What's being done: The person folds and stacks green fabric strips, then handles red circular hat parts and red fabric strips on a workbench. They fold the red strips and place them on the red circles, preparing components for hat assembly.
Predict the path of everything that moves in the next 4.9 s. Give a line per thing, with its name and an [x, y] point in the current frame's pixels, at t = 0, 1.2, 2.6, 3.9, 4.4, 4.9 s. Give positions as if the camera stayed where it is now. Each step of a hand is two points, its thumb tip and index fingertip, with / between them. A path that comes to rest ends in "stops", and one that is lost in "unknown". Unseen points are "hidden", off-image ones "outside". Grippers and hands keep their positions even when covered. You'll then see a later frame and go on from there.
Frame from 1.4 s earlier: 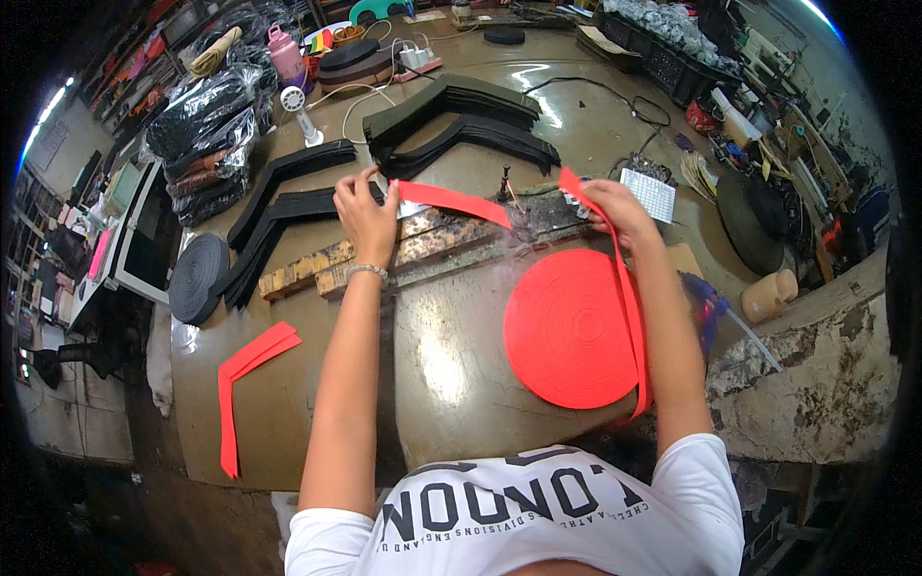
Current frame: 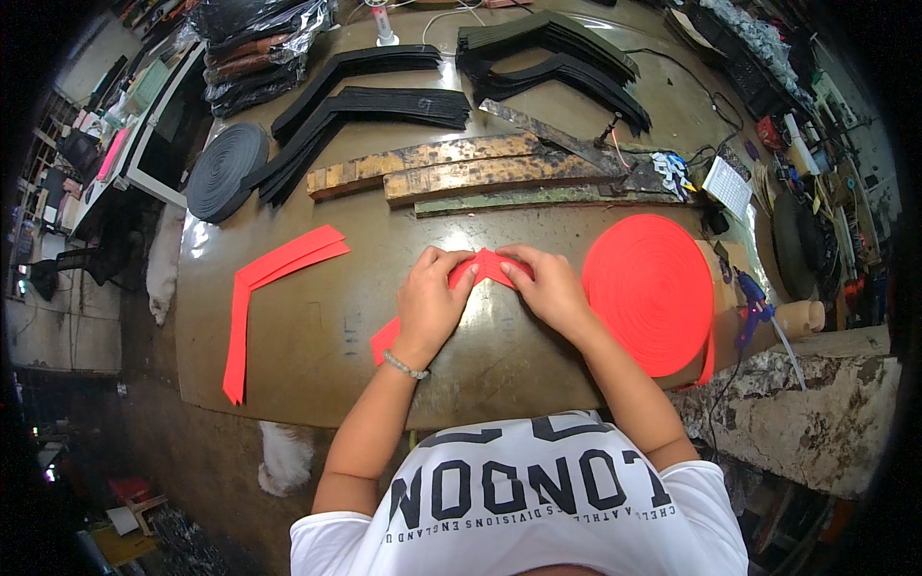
red fabric strip: [458, 274] [463, 272] [506, 109] [258, 262] stops
left hand: [476, 270]/[469, 258] [475, 266]/[467, 253] [489, 116]/[471, 132] [265, 233]/[251, 226] [493, 121]/[466, 124] [489, 121]/[468, 130]
right hand: [506, 267]/[502, 253] [495, 285]/[485, 248] [630, 153]/[643, 171] [503, 99]/[501, 95] [496, 113]/[499, 106] [626, 158]/[635, 173]

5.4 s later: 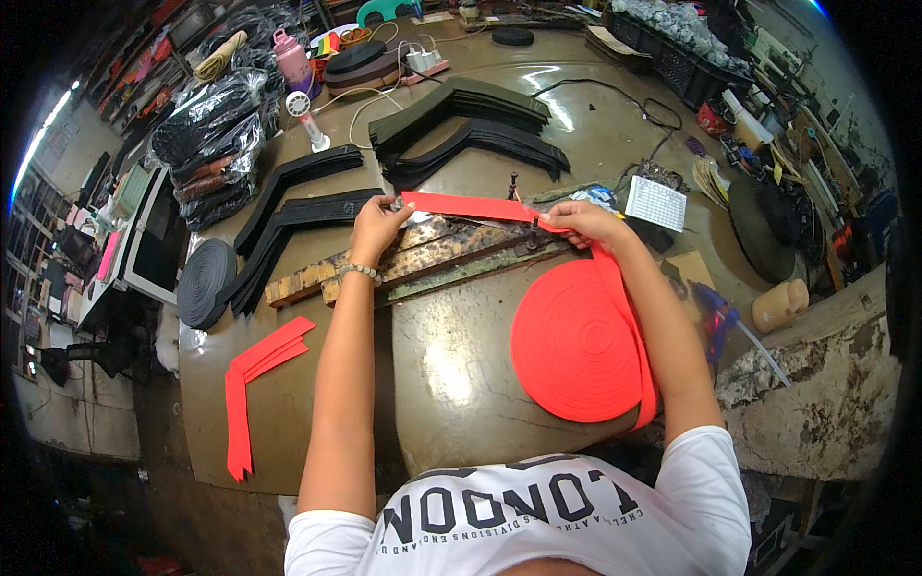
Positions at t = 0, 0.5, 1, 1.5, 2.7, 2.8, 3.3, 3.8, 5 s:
red fabric strip: [462, 206] [457, 209] [390, 357] [393, 354] [385, 269] [362, 204] [410, 200] [416, 201] [240, 369]
left hand: [412, 205]/[388, 203] [501, 234]/[503, 211] [406, 348]/[393, 335] [408, 351]/[398, 336] [386, 256]/[394, 262] [367, 200]/[375, 209] [407, 200]/[399, 208] [407, 203]/[398, 217] [236, 355]/[222, 347]
right hand: [542, 217]/[552, 228] [605, 213]/[605, 207] [438, 342]/[436, 320] [427, 339]/[425, 327] [473, 309]/[471, 314] [534, 256]/[535, 266] [548, 190]/[566, 206] [548, 219]/[559, 230] unknown

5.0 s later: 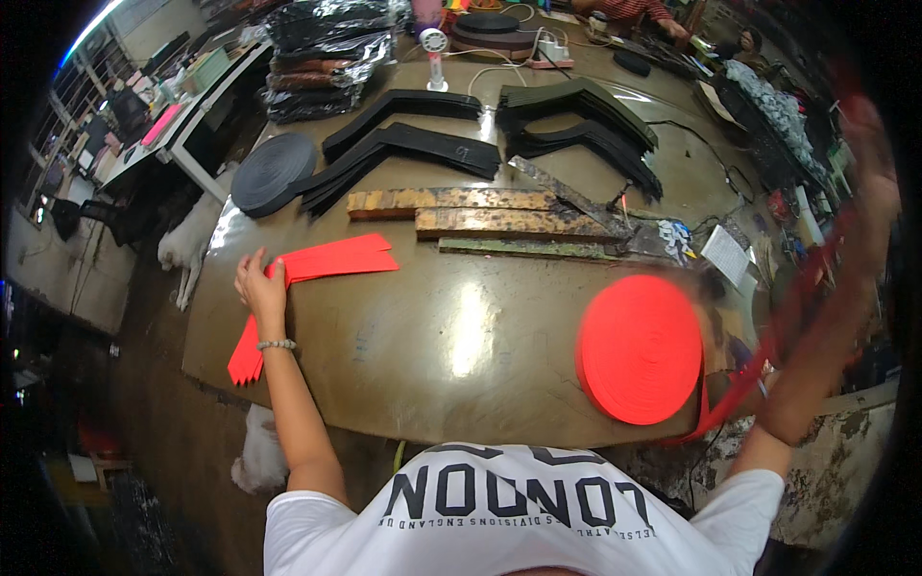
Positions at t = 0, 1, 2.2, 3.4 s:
red fabric strip: hidden [561, 178] [574, 191] [464, 301]
left hand: [282, 253]/[269, 240] [524, 174]/[501, 178] [573, 207]/[572, 180] [477, 298]/[469, 286]

